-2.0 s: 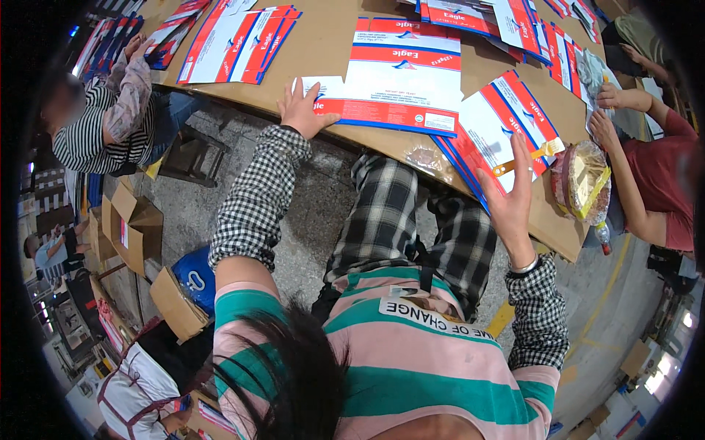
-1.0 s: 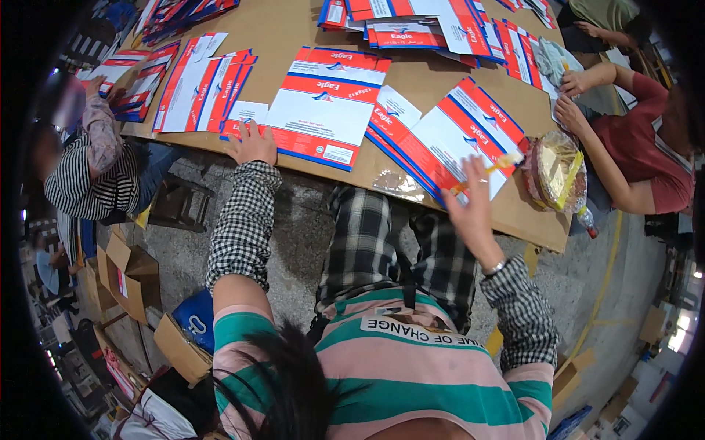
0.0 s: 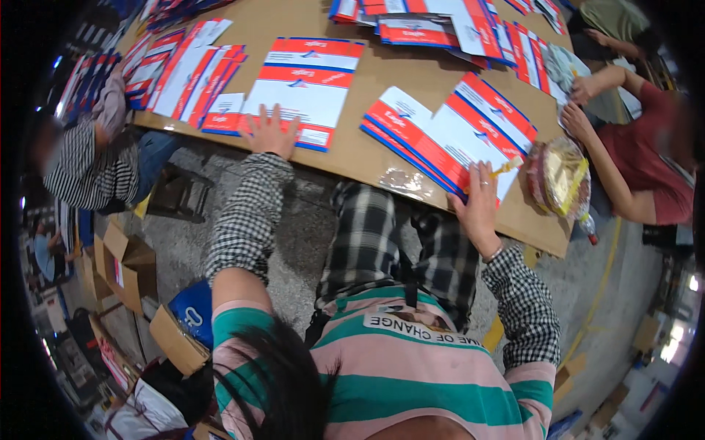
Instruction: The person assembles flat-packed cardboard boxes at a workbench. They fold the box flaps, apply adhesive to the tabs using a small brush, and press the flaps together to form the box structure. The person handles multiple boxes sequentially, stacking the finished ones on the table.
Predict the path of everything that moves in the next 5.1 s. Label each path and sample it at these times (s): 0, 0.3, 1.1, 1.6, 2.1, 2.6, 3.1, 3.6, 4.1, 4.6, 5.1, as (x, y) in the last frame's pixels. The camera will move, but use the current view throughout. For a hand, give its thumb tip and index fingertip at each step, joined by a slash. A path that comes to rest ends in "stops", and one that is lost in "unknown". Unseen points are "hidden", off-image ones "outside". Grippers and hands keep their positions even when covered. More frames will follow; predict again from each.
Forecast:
red, white and blue Eagle flat carton: (468, 137) (470, 139) (464, 135) (452, 133) (439, 147) (516, 145) (510, 139) (491, 139) (487, 134) (496, 132) (491, 135)
small yellow glue brush: (499, 172) (490, 178) (527, 175) (504, 145) (469, 159) (599, 181) (645, 181) (616, 198) (620, 179) (628, 182) (609, 198)
left hand: (298, 119)/(276, 103) (390, 150)/(392, 121) (396, 182)/(398, 120) (385, 189)/(368, 116) (379, 208)/(360, 132) (356, 241)/(345, 165) (506, 162)/(487, 124) (352, 118)/(339, 96) (308, 131)/(284, 118) (362, 134)/(344, 117) (461, 150)/(465, 111)
right hand: (454, 195)/(474, 166) (445, 209)/(464, 171) (505, 186)/(505, 170) (463, 173)/(467, 156) (429, 195)/(433, 176) (571, 155)/(566, 144) (603, 204)/(599, 188) (605, 213)/(612, 181) (619, 218)/(619, 176) (623, 226)/(624, 181) (610, 219)/(611, 188)

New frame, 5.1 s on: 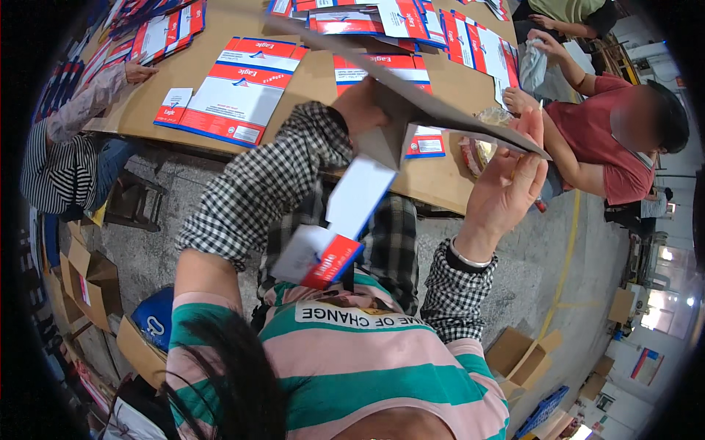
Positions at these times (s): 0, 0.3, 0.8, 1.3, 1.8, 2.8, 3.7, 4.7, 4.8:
red, white and blue Eagle flat carton: (402, 99) (386, 84) (362, 90) (399, 86) (420, 83) (443, 100) stops
small yellow glue brush: (531, 134) (500, 143) (486, 164) (615, 210) (416, 151) (390, 137) (383, 128) (384, 139) (384, 139)
left hand: (384, 123)/(387, 88) (349, 111)/(347, 94) (364, 131)/(352, 112) (366, 127)/(354, 114) (363, 133)/(363, 120) (367, 137)/(373, 126) (375, 136)/(378, 132) (368, 137)/(375, 134) (368, 137)/(374, 134)
right hand: (537, 155)/(532, 125) (488, 152)/(487, 129) (456, 159)/(480, 141) (620, 280)/(631, 229) (483, 138)/(435, 117) (393, 114)/(389, 128) (373, 117)/(380, 129) (379, 120)/(376, 133) (379, 120)/(375, 133)

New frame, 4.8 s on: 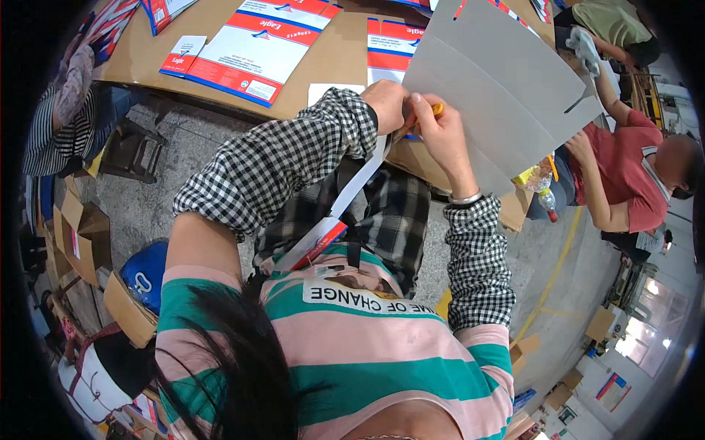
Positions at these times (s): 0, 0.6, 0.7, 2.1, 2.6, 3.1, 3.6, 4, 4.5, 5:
red, white and blue Eagle flat carton: (490, 93) (488, 90) (486, 85) (344, 89) (313, 126) (296, 134) (414, 156) (408, 146) (404, 158) (406, 158)
small yellow glue brush: (416, 119) (416, 114) (421, 114) (502, 163) (453, 176) (460, 184) (403, 205) (369, 207) (334, 218) (332, 216)
left hand: (396, 112)/(403, 111) (392, 110)/(401, 107) (390, 111)/(398, 106) (304, 146)/(289, 145) (296, 205)/(293, 206) (316, 253)/(302, 232) (304, 252)/(334, 228) (302, 248)/(315, 238) stops
right hand: (415, 98)/(407, 110) (413, 92)/(407, 107) (427, 84)/(417, 100) (569, 164)/(538, 144) (526, 161)/(487, 152) (532, 172)/(494, 159) (448, 175)/(420, 167) (368, 176)/(362, 180) (318, 204)/(325, 203) (316, 200)/(325, 201)

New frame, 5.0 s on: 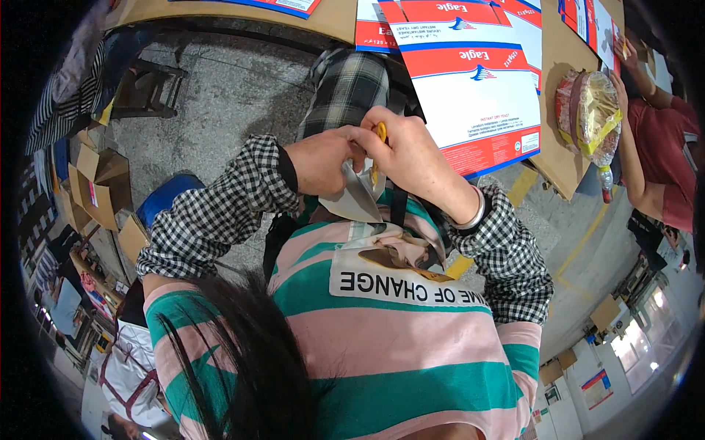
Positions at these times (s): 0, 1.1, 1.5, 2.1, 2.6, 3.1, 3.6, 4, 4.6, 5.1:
red, white and blue Eagle flat carton: (474, 93) (462, 88) (441, 79) (441, 1) outside outside outside outside outside outside
small yellow glue brush: (377, 152) (590, 138) (586, 162) (605, 162) (621, 136) (599, 102) (605, 106) (616, 117) (543, 147) (514, 137)
left hand: (335, 185)/(352, 171) (381, 122)/(362, 146) (349, 186)/(346, 163) (379, 127)/(394, 103) (380, 98)/(394, 99) (385, 97)/(392, 95) (385, 101)/(391, 98) (389, 102)/(396, 98) (401, 108)/(410, 102) (401, 109)/(408, 103)
right hand: (358, 130)/(369, 132) (648, 218)/(634, 159) (619, 202)/(619, 171) (634, 207)/(635, 184) (631, 140)/(629, 137) (604, 97)/(601, 98) (611, 102)/(607, 101) (629, 119)/(624, 116) (575, 156)/(565, 144) (529, 138)/(527, 134)

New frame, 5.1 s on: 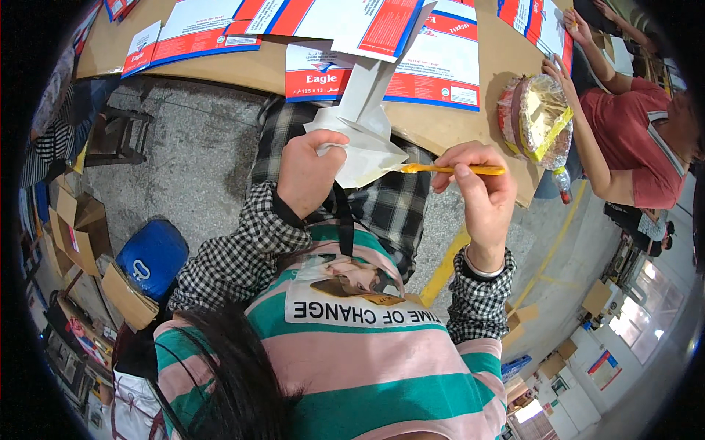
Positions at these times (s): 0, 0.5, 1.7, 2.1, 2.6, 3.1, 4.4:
red, white and blue Eagle flat carton: (342, 22) (342, 23) (348, 30) (356, 27) (361, 29) (363, 31) (367, 30)
small yellow glue brush: (441, 168) (428, 174) (445, 178) (440, 169) (447, 162) (453, 166) (434, 182)
right hand: (457, 166)/(453, 163) (445, 171)/(440, 169) (455, 180)/(450, 176) (456, 165)/(450, 163) (461, 157)/(455, 156) (469, 160)/(463, 159) (449, 183)/(441, 179)

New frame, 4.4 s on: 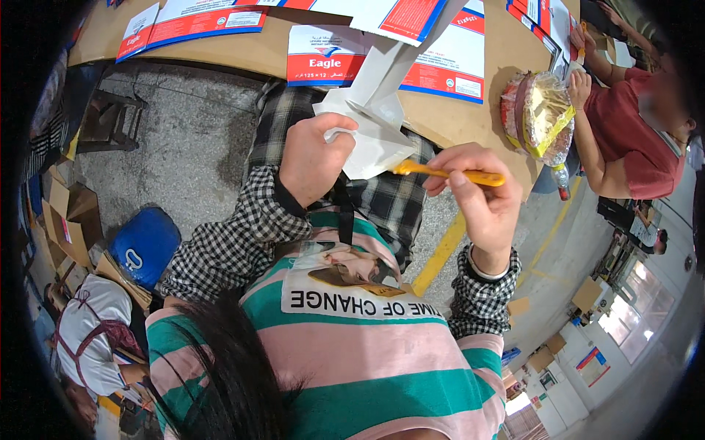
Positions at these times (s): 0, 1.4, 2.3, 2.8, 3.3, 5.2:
red, white and blue Eagle flat carton: (374, 15) outside (328, 23) (332, 22) (340, 21) outside
small yellow glue brush: (441, 173) (402, 5) (417, 40) (416, 42) (422, 48) (548, 106)
left hand: (346, 139)/(352, 132) (310, 134)/(307, 143) (284, 115)/(235, 60) (293, 122)/(273, 63) (302, 115)/(289, 70) (138, 35)/(125, 43)
right hand: (456, 174)/(448, 170) (370, 56)/(373, 32) (371, 87)/(384, 41) (366, 78)/(388, 40) (370, 80)/(387, 52) (504, 115)/(516, 93)

